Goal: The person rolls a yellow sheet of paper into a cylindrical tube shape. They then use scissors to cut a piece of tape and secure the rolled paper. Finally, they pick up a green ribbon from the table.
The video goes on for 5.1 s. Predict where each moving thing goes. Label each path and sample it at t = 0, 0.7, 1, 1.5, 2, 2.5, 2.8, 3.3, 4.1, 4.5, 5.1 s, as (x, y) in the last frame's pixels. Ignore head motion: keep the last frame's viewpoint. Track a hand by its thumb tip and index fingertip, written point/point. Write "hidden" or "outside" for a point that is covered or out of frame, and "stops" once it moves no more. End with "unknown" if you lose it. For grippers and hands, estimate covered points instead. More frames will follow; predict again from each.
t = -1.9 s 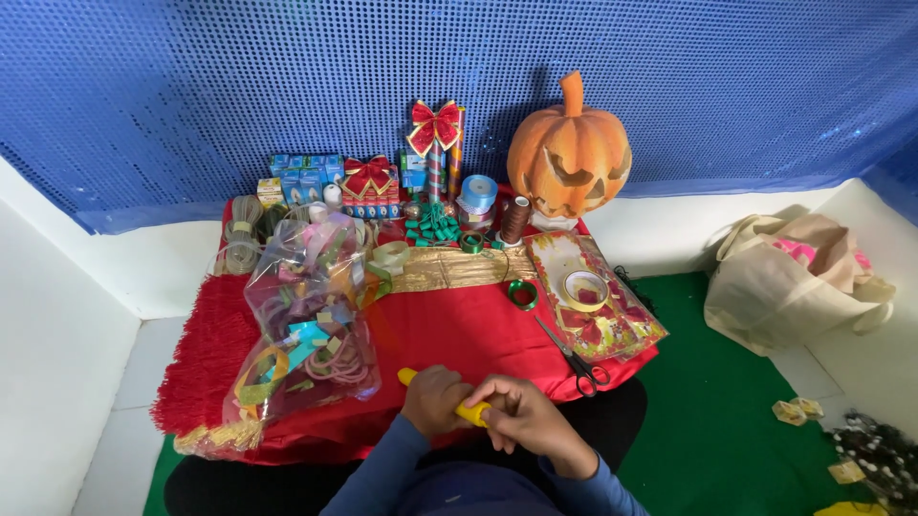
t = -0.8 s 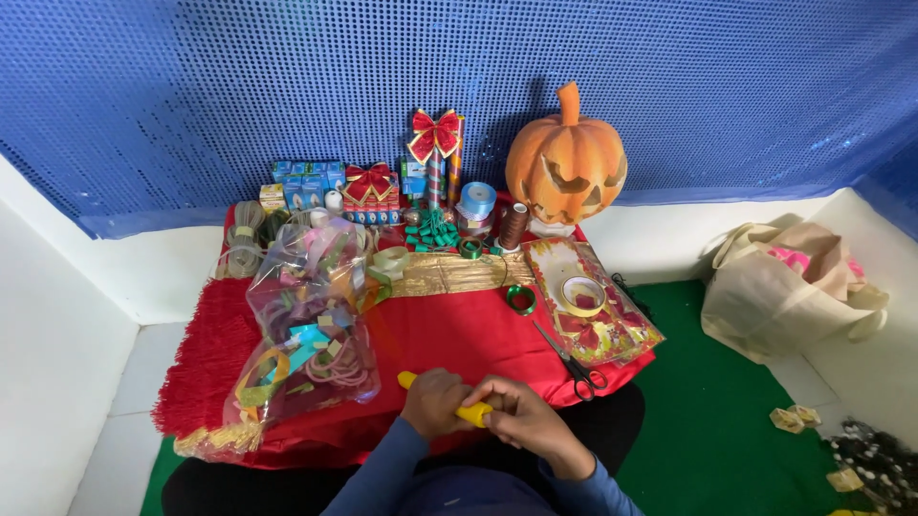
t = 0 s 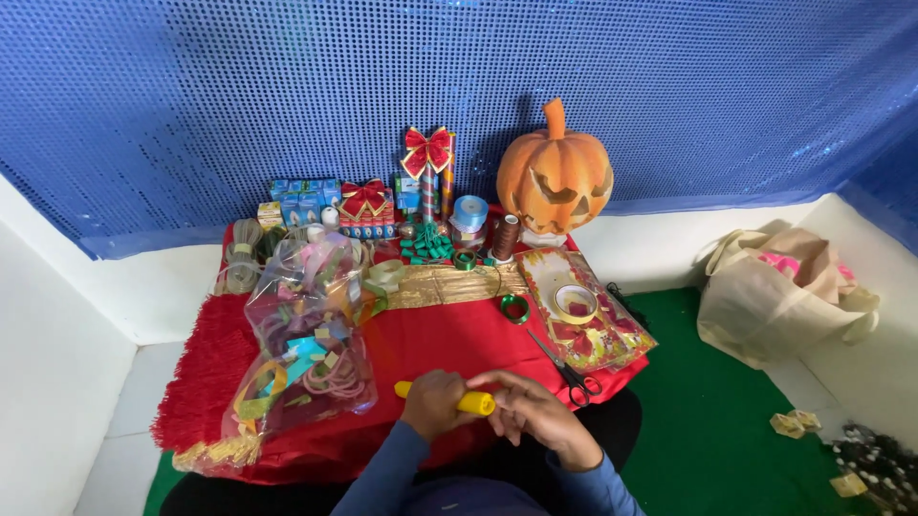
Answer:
yellow paper tube: (446, 397) (445, 403) (440, 392) (436, 383) (453, 402) (466, 361) (461, 361) (465, 355) (450, 366) (397, 359) (390, 358)
left hand: (489, 409)/(461, 393) (492, 421)/(468, 402) (481, 404)/(463, 383) (426, 357)/(450, 364) (439, 360)/(474, 370) (478, 368)/(464, 354) (476, 364)/(456, 350) (453, 358)/(463, 337) (459, 352)/(446, 340) (372, 339)/(356, 342) (310, 360)/(309, 366)
right hand: (497, 395)/(469, 387) (499, 420)/(497, 410) (480, 392)/(481, 387) (493, 402)/(475, 369) (473, 422)/(478, 332) (480, 387)/(482, 329) (482, 379)/(474, 342) (483, 371)/(476, 341) (478, 433)/(479, 401) (476, 407)/(478, 382) (485, 382)/(489, 359)

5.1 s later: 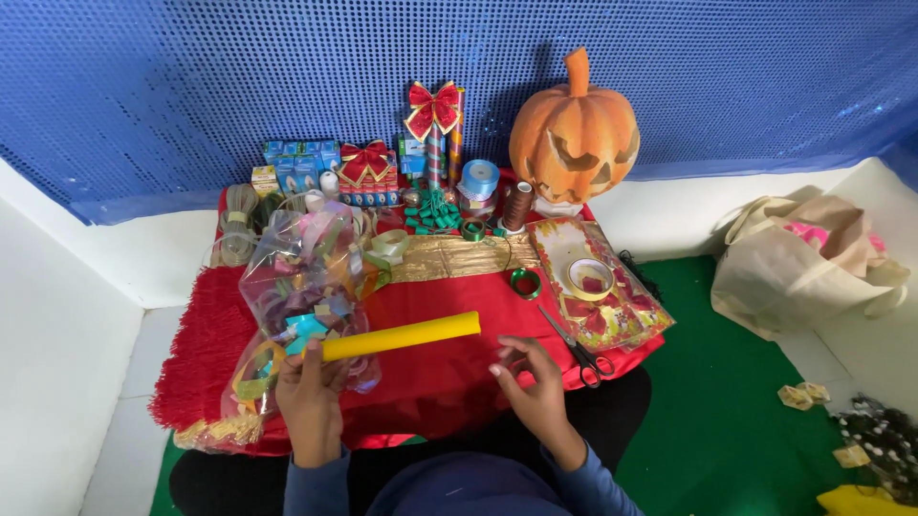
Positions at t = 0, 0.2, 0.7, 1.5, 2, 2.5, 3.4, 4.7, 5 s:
yellow paper tube: (394, 338) (414, 345) (423, 350) (403, 347) (443, 356) (442, 374) (480, 303) (469, 304) (469, 304)
olive green ribbon: (376, 275) (376, 275) (376, 275) (376, 275) (376, 275) (376, 275) (376, 275) (397, 263) (467, 288)
left hand: (310, 341)/(310, 347) (330, 343)/(328, 350) (337, 343)/(333, 353) (315, 348)/(318, 344) (362, 362)/(360, 366) (376, 364)/(377, 374) (422, 344)/(427, 327) (424, 350)/(424, 344) (423, 352)/(423, 343)
right hand: (494, 365)/(500, 341) (500, 361)/(503, 351) (514, 359)/(513, 360) (492, 395)/(472, 362) (488, 381)/(485, 374) (482, 385)/(485, 359) (508, 326)/(517, 312) (425, 281)/(419, 249) (506, 282)/(504, 268)

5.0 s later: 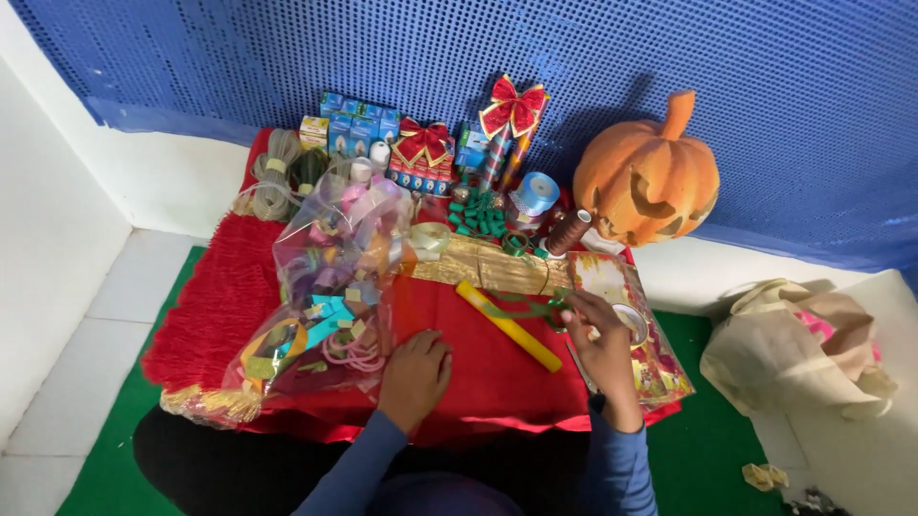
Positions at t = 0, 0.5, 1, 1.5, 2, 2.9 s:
olive green ribbon: (519, 310) (538, 393) (541, 334) (527, 376) (529, 370) (492, 366)
small piece of beige tape: hidden (497, 338) (498, 338) (521, 359) (539, 376) (669, 369)
left hand: (446, 359)/(447, 349) (448, 358)/(448, 348) (448, 359)/(450, 347) (504, 367)/(498, 343) (515, 381)/(513, 388) (447, 335)/(448, 341)
right hand: (565, 315)/(563, 298) (568, 407)/(564, 408) (493, 355)/(507, 344) (518, 371)/(519, 369) (531, 382)/(534, 383) (661, 375)/(662, 377)

